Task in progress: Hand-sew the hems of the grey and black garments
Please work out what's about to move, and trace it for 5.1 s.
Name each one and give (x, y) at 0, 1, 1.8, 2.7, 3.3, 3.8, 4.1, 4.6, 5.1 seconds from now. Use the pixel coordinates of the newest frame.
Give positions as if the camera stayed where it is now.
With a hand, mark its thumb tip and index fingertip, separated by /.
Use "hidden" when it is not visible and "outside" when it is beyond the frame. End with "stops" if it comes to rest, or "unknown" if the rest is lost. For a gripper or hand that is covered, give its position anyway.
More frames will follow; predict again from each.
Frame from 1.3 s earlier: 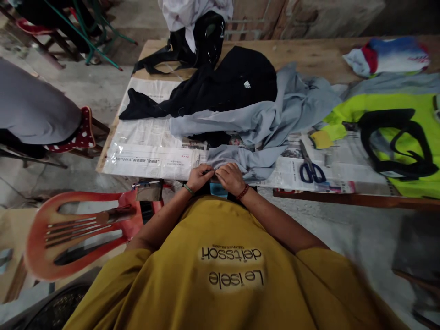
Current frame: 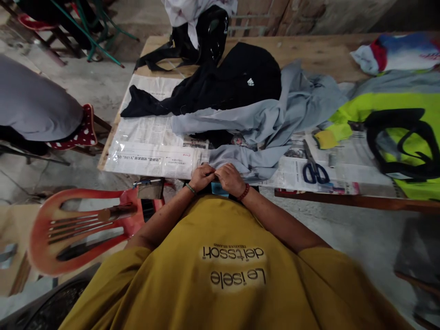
right hand: (216, 174)/(213, 177) (244, 137)/(239, 136) (359, 68)/(349, 66) (255, 167)/(250, 164) stops

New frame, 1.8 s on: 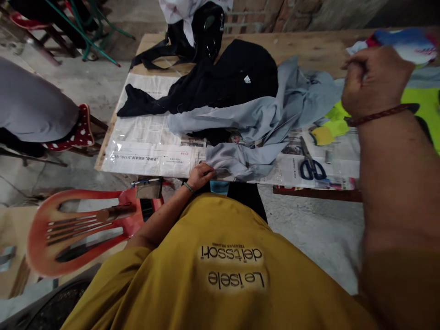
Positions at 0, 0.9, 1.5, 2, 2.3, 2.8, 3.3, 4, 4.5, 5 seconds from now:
right hand: (353, 64)/(343, 62) (253, 165)/(248, 161) (252, 166)/(247, 162) (252, 166)/(247, 162) (252, 165)/(247, 161) (252, 164)/(247, 161) (253, 165)/(248, 162) (255, 162)/(252, 161) (230, 185)/(224, 184) (215, 179)/(211, 179)

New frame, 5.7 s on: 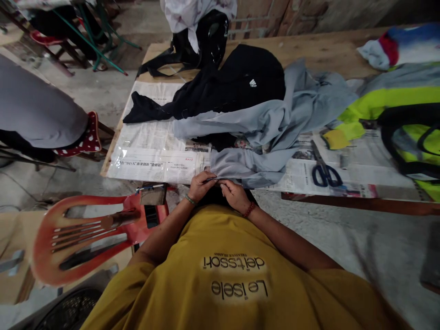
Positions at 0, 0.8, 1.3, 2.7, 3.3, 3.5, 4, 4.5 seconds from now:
right hand: (221, 185)/(215, 185) (219, 183)/(218, 188) (220, 185)/(218, 189) (236, 176)/(234, 178) (219, 173)/(217, 176) (219, 171)/(218, 172) (225, 151)/(232, 155) (243, 126)/(246, 129)

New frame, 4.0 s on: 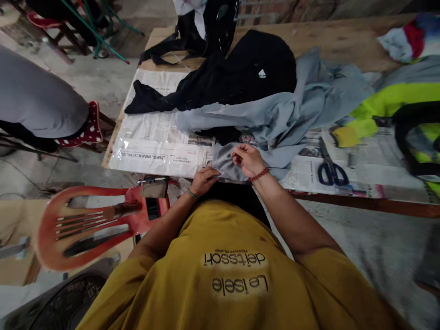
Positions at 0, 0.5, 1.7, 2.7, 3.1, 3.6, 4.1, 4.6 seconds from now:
right hand: (229, 146)/(235, 150) (249, 119)/(252, 122) (408, 64)/(402, 56) (236, 168)/(233, 167) (236, 168)/(233, 167) (235, 167)/(230, 166) (229, 176)/(223, 175) (228, 174)/(219, 175)

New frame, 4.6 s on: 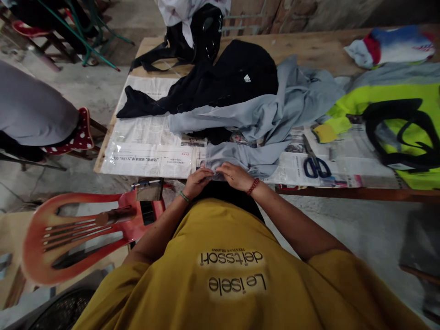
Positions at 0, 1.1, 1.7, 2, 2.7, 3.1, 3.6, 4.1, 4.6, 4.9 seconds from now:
right hand: (222, 172)/(213, 174) (210, 167)/(214, 173) (227, 160)/(223, 160) (216, 178)/(214, 176) (212, 175)/(211, 173) (212, 174)/(211, 174) (211, 176)/(207, 176) (213, 174)/(208, 174) (203, 175)/(199, 175) (222, 151)/(219, 152)

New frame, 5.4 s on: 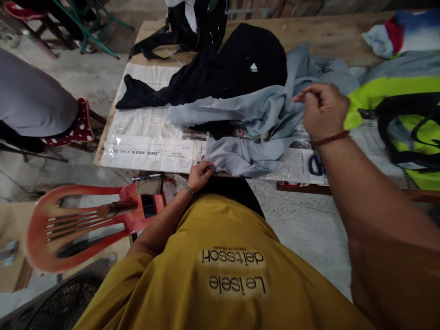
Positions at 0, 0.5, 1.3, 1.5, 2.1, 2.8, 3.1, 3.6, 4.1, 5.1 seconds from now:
right hand: (307, 91)/(298, 92) (377, 56)/(363, 52) (271, 126)/(272, 128) (221, 177)/(221, 180) (216, 176)/(212, 178) stops

